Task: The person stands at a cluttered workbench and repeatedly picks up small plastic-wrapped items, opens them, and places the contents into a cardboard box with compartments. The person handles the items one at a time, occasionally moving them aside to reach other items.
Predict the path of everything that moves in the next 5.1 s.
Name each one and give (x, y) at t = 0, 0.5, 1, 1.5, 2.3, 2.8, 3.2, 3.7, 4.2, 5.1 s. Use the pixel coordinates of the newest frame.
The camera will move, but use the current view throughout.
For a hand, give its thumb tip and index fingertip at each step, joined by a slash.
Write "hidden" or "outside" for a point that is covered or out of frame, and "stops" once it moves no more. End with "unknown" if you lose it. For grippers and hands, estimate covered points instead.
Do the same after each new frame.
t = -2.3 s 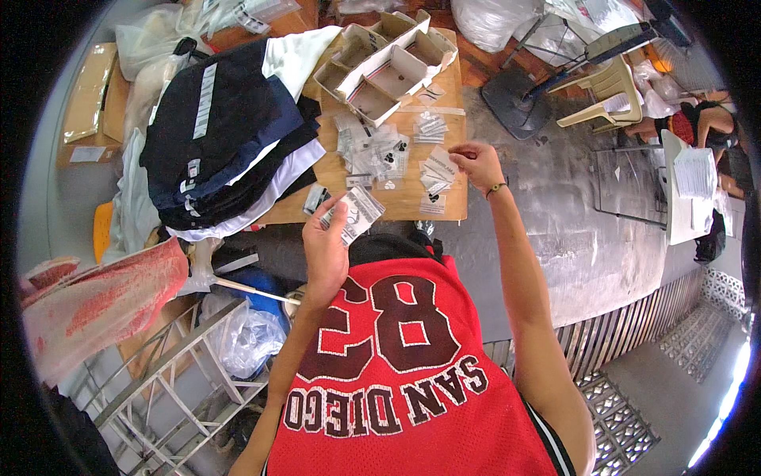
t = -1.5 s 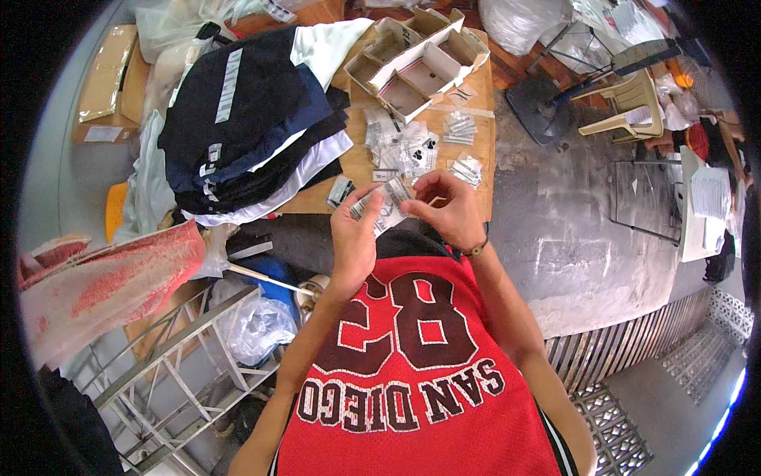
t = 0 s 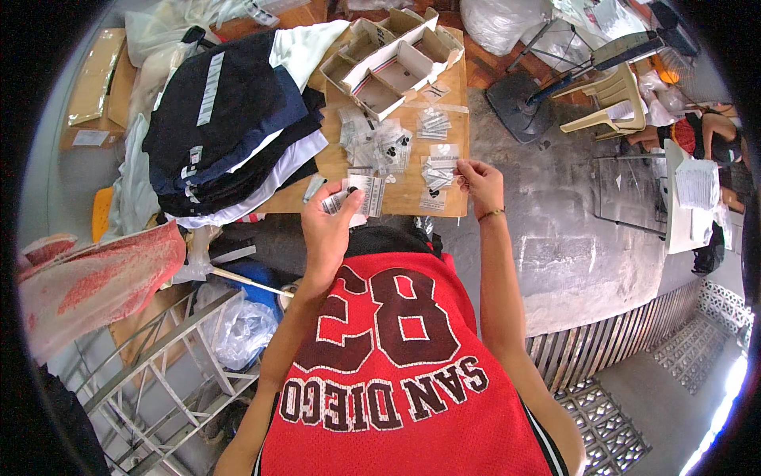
stack of small plastic packets: (357, 196) (363, 201) (356, 210) (353, 213) (344, 247) (308, 220) (317, 213) (344, 222) (359, 227) (343, 222)
small packet with black pieces: hidden hidden (374, 196) (378, 196) (360, 239) (398, 202) (387, 195) (387, 195) (387, 195) hidden
small packet with black pieces: hidden hidden hidden hidden hidden hidden hidden (356, 205) (374, 213) (366, 200)
left hand: (359, 193)/(351, 184) (367, 200)/(361, 191) (352, 188)/(361, 189) (366, 204)/(362, 188) (353, 244)/(350, 235) (309, 216)/(309, 209) (317, 212)/(313, 197) (345, 207)/(345, 198) (368, 219)/(364, 209) (351, 215)/(349, 202)
right hand: (460, 162)/(458, 168) (406, 184)/(406, 179) (394, 187)/(394, 189) (397, 191)/(397, 188) (376, 237)/(376, 227) (405, 202)/(406, 194) (388, 194)/(397, 179) (369, 208)/(372, 215) (380, 221)/(379, 199) (380, 191)/(379, 195)

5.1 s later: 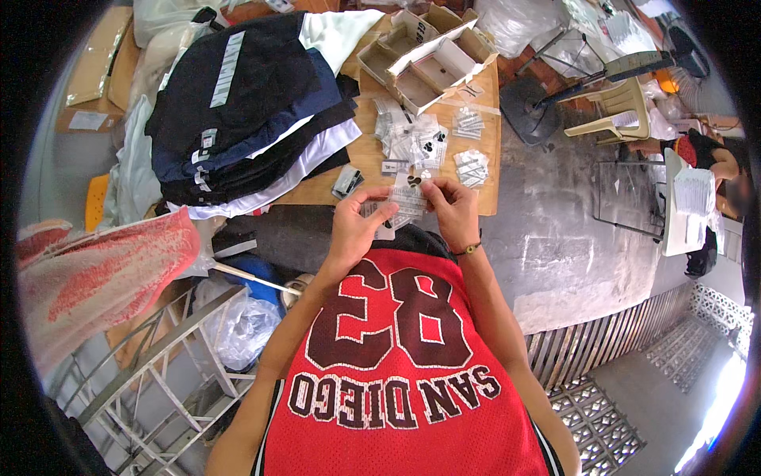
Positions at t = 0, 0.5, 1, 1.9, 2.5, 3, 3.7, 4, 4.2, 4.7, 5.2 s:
stack of small plastic packets: (385, 214) (390, 219) (385, 217) (364, 218) (371, 218) (384, 217) (352, 231) (354, 216) (381, 200) (411, 223) (393, 243)
small packet with black pieces: (409, 193) (415, 193) (437, 191) (426, 184) hidden hidden hidden hidden hidden hidden hidden
small packet with black pieces: hidden hidden hidden (401, 211) (422, 189) hidden hidden hidden hidden hidden hidden
left hand: (394, 207)/(391, 194) (399, 215)/(392, 201) (385, 217)/(381, 203) (373, 209)/(372, 200) (368, 207)/(368, 184) (385, 205)/(385, 184) (347, 216)/(349, 200) (320, 196)/(346, 185) (333, 170)/(378, 163) (394, 198)/(412, 181) (388, 237)/(395, 219)
right hand: (425, 185)/(421, 189) (428, 195)/(430, 188) (448, 192)/(451, 180) (413, 210)/(413, 209) (426, 216)/(431, 210) (395, 210)/(401, 189) (504, 42)/(507, 45) (502, 55)/(502, 55) (439, 158)/(434, 124) (422, 250)/(408, 201) (400, 263)/(402, 222)

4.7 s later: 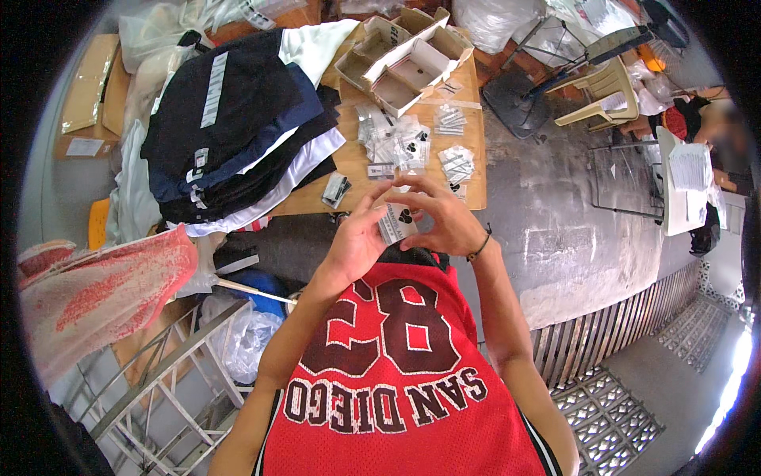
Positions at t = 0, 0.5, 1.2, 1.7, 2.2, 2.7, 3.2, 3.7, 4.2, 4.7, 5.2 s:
stack of small plastic packets: (396, 223) (383, 244) (390, 233) (389, 228) (396, 225) (390, 229) (388, 226) (389, 222) (400, 235) (405, 230) (398, 213)
small packet with black pieces: hidden hidden (415, 219) (469, 211) (459, 195) (459, 195) hidden hidden hidden hidden hidden
small packet with black pieces: hidden hidden hidden hidden hidden (408, 212) (458, 198) (457, 195) (459, 196) (459, 196) hidden
left hand: (377, 200)/(395, 182) (377, 239)/(384, 221) (386, 216)/(394, 212) (366, 209)/(385, 208) (388, 226)/(393, 207) (383, 215)/(394, 209) (361, 210)/(382, 209) (380, 221)/(385, 207) (401, 228)/(405, 218) (393, 217)/(402, 217) (396, 213)/(394, 192)
right hand: (410, 248)/(391, 201) (390, 263)/(388, 222) (430, 210)/(427, 212) (472, 205)/(477, 201) (444, 194)/(452, 188) (425, 206)/(425, 206) (465, 196)/(464, 191) (454, 190)/(459, 185) (414, 226)/(420, 224) (424, 221)/(422, 222) (420, 207)/(420, 205)

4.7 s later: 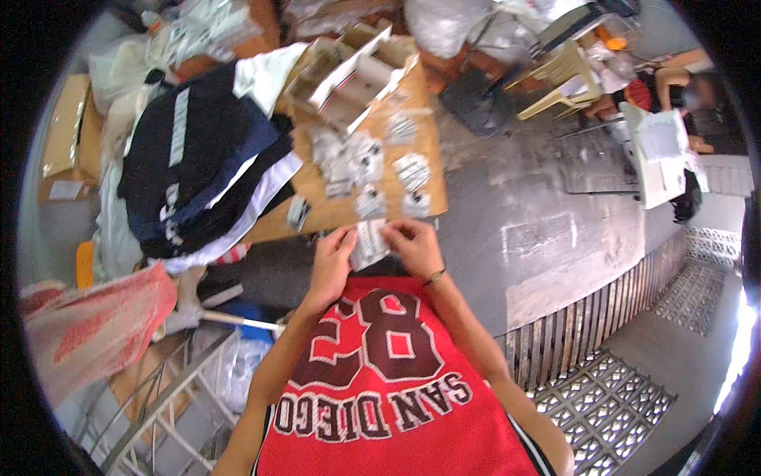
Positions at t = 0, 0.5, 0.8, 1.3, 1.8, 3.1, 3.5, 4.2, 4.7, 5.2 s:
stack of small plastic packets: (366, 244) (357, 229) (355, 222) (336, 228) (360, 226) (476, 210) (408, 200) (397, 199) (385, 211) (386, 233)
small clear packet with white label: (373, 238) (367, 226) (370, 211) (398, 203) hidden hidden hidden hidden hidden hidden
small clear packet with white label: hidden hidden hidden hidden hidden (482, 205) (417, 191) (403, 193) (401, 194) (414, 208)
left hand: (351, 234)/(362, 232) (355, 230)/(350, 209) (349, 228)/(340, 204) (329, 229)/(325, 212) (347, 231)/(354, 223) (473, 208)/(465, 206) (401, 195)/(402, 196) (382, 192)/(392, 191) (378, 201)/(390, 192) (385, 225)/(384, 224)
right hand: (383, 232)/(383, 234) (377, 220)/(379, 218) (385, 212)/(386, 209) (400, 196)/(398, 193) (389, 217)/(390, 208) (491, 207)/(490, 217) (435, 186)/(433, 198) (424, 183)/(417, 187) (418, 183)/(411, 191) (424, 214)/(423, 205)

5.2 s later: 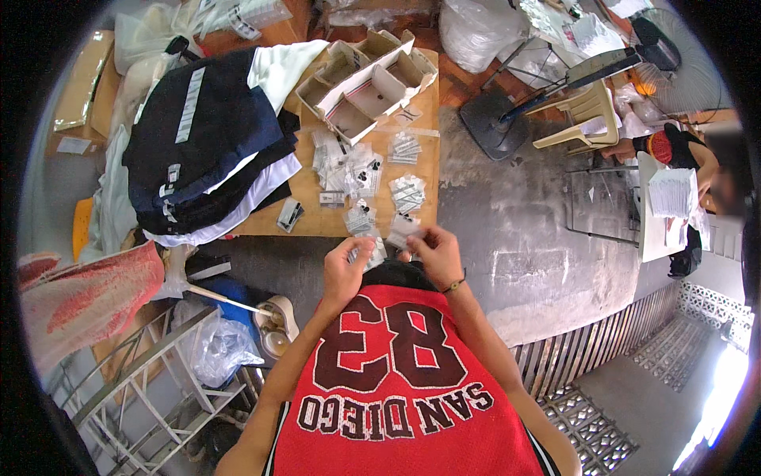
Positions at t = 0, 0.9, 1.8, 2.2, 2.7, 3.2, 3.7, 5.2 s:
stack of small plastic packets: (370, 252) (340, 234) (333, 231) (347, 236) (341, 236) (346, 243) (342, 236) (347, 255)
small clear packet with white label: hidden hidden hidden (353, 224) (352, 220) (381, 212) (403, 186) hidden
left hand: (370, 245)/(370, 242) (342, 237)/(335, 213) (329, 230)/(327, 208) (333, 226)/(342, 211) (333, 226)/(334, 214) (338, 231)/(340, 221) (336, 225)/(338, 216) (351, 249)/(354, 233)
right hand: (411, 239)/(413, 229) (407, 215)/(408, 202) (400, 188)/(410, 177) (365, 222)/(367, 216) (386, 202)/(378, 206) (396, 216)/(393, 218) (400, 203)/(405, 197) (376, 224)/(373, 235)

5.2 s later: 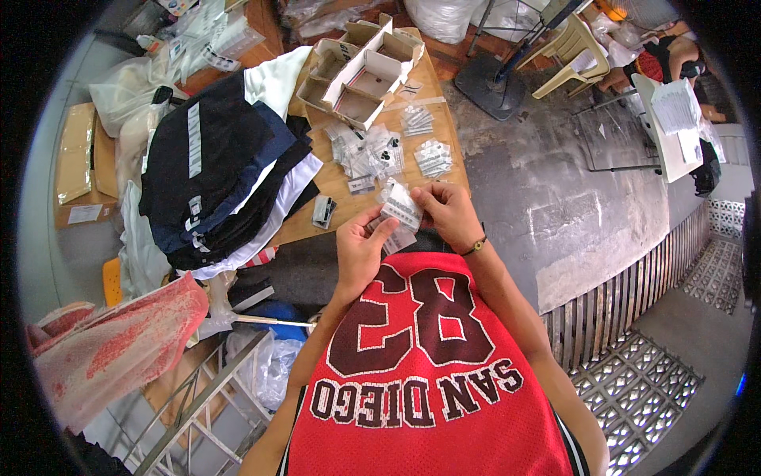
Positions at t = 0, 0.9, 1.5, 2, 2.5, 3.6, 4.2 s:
stack of small plastic packets: (392, 228) (378, 220) (381, 215) (386, 223) (379, 229) (368, 227) (364, 220)
small clear packet with white label: (402, 206) (389, 203) (434, 154) (429, 155) hidden hidden hidden
small clear packet with white label: hidden hidden hidden (392, 200) (394, 197) (433, 165) (431, 158)
left hand: (395, 220)/(393, 206) (382, 219)/(379, 211) (380, 217)/(381, 210) (378, 211)/(381, 205) (374, 208)/(380, 206) (363, 210)/(367, 204) (354, 213)/(354, 198)
right hand: (413, 191)/(412, 204) (405, 204)/(407, 195) (447, 152)/(449, 142) (404, 202)/(405, 197) (415, 194)/(415, 194) (445, 168)/(444, 168) (441, 180)/(445, 177)

